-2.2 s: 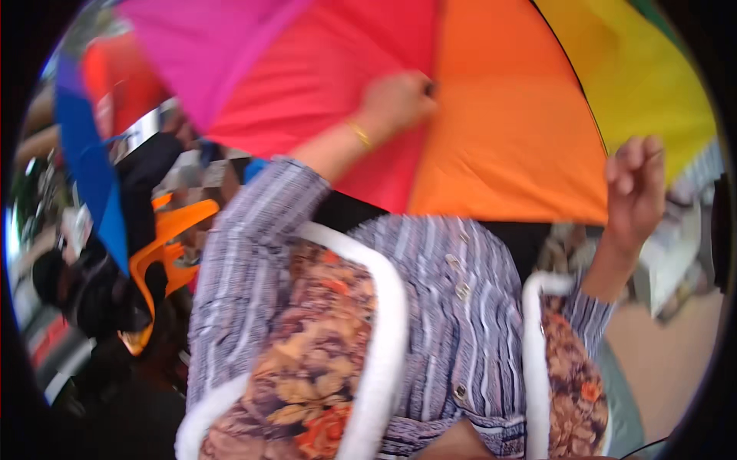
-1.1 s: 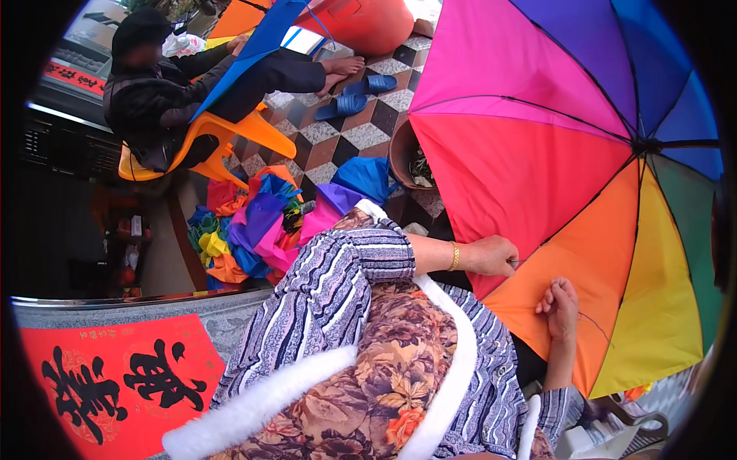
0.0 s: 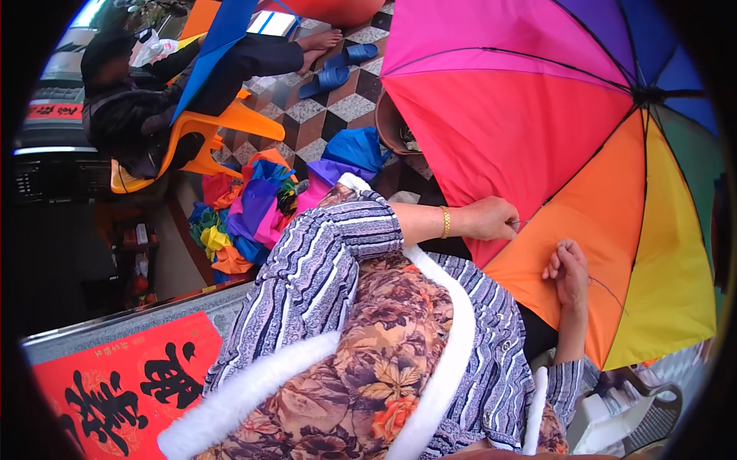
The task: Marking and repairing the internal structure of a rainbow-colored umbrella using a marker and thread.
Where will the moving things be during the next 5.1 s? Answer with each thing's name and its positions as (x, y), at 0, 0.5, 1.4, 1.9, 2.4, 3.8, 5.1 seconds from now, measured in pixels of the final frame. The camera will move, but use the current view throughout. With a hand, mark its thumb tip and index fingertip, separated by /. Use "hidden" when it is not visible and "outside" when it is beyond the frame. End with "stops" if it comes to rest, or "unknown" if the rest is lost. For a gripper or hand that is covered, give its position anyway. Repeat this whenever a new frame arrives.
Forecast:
rainbow umbrella: (608, 132) (608, 132) (608, 132) (608, 132) (608, 132) (608, 132) (651, 166)
small black thread snips: (517, 224) (520, 236) (539, 222) (578, 131) outside hidden (540, 75)
needle with purple thread: (595, 282) (593, 294) (612, 275) (636, 280) (644, 280) (612, 267) (632, 272)
left hand: (512, 239)/(509, 232) (514, 249)/(510, 243) (540, 234)/(537, 231) (556, 224)/(554, 220) unknown
right hand: (562, 246)/(559, 246) (563, 257)/(560, 258) (581, 244)/(577, 244) (602, 238)/(599, 240) (607, 246)/(605, 246) (573, 231)/(570, 232) (588, 282)/(592, 278)

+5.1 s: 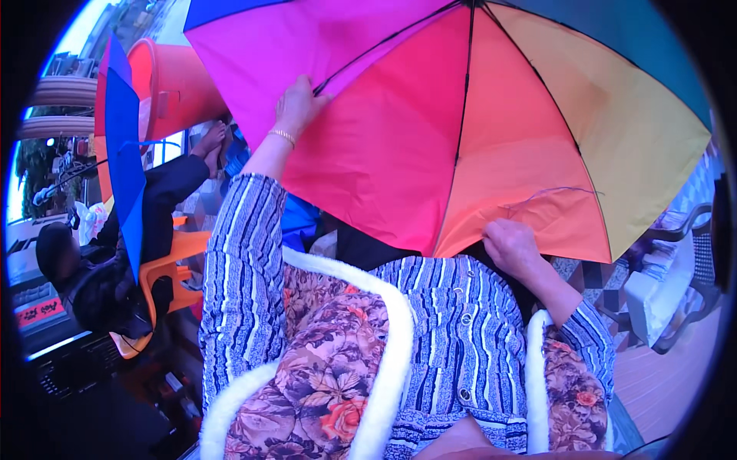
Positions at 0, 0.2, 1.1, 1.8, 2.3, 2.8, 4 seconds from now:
rainbow umbrella: (466, 75) (468, 66) (389, 117) (466, 150) stops
small black thread snips: (318, 90) (323, 94) (236, 231) (311, 163) (426, 123) (422, 125) (402, 132)
needle with purple thread: (541, 193) (558, 183) (476, 265) (519, 267) (574, 192) (563, 178) (522, 181)
left hand: (326, 97)/(305, 81) (333, 102)/(312, 89) (232, 237)/(226, 229) (332, 163)/(334, 163) (445, 125)/(445, 126) (441, 125)/(441, 127) (416, 131)/(418, 134)
right hand: (489, 241)/(491, 235) (504, 204)/(505, 201) (439, 321)/(444, 315) (378, 180)/(375, 174) (479, 125)/(478, 120) (465, 116)/(467, 112) (444, 144)/(453, 137)

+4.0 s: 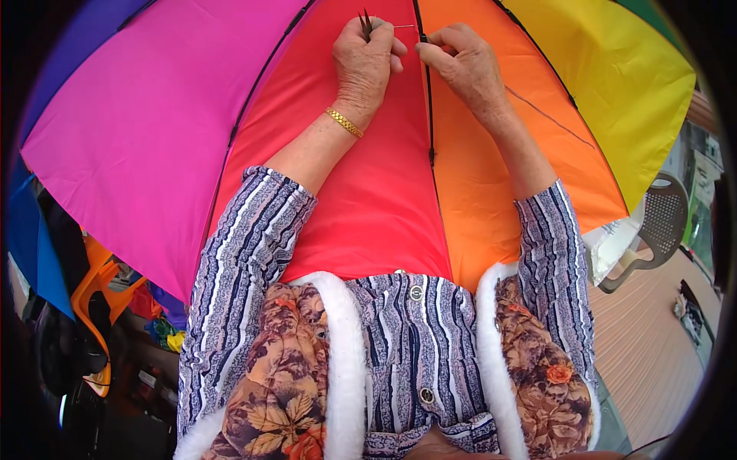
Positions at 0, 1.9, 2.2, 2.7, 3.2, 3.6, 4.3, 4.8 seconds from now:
small black thread snips: (366, 28) (387, 29) (386, 22) (406, 6) (391, 6) (392, 3) (413, 5) (421, 14)
needle with purple thread: (524, 101) (439, 36) (433, 26) (427, 15) (433, 11) (431, 10) (446, 15) (445, 22)
left hand: (386, 27)/(387, 31) (409, 32)/(408, 36) (409, 26)/(405, 27) (419, 9)/(416, 15) (411, 8)/(408, 17) (413, 5)/(409, 14) (435, 9)/(431, 16) (440, 23)/(436, 29)
right hand: (422, 47)/(431, 44) (457, 36)/(455, 36) (448, 25)/(446, 26) (437, 8)/(435, 2) (466, 28)/(466, 25) (463, 29)/(464, 26) (464, 21)/(465, 23) (469, 17)/(468, 19)

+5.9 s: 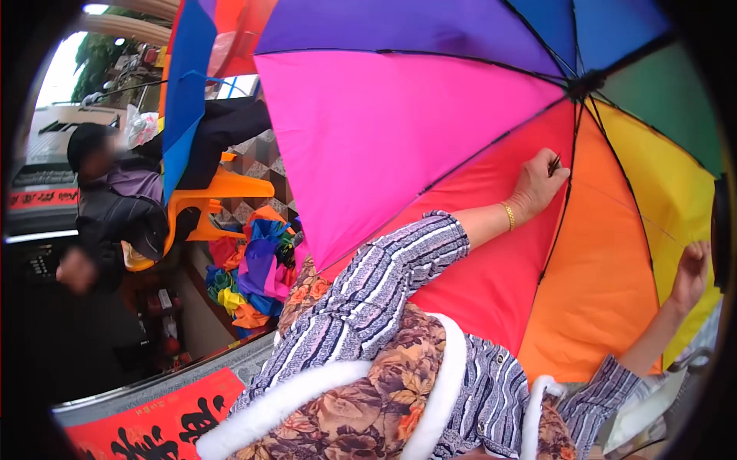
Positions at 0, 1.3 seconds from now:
small black thread snips: (554, 166) (591, 168)
needle with purple thread: (651, 223) (590, 178)
left hand: (564, 176)/(555, 173) (601, 174)/(597, 175)
right hand: (705, 252)/(703, 241) (585, 186)/(585, 176)

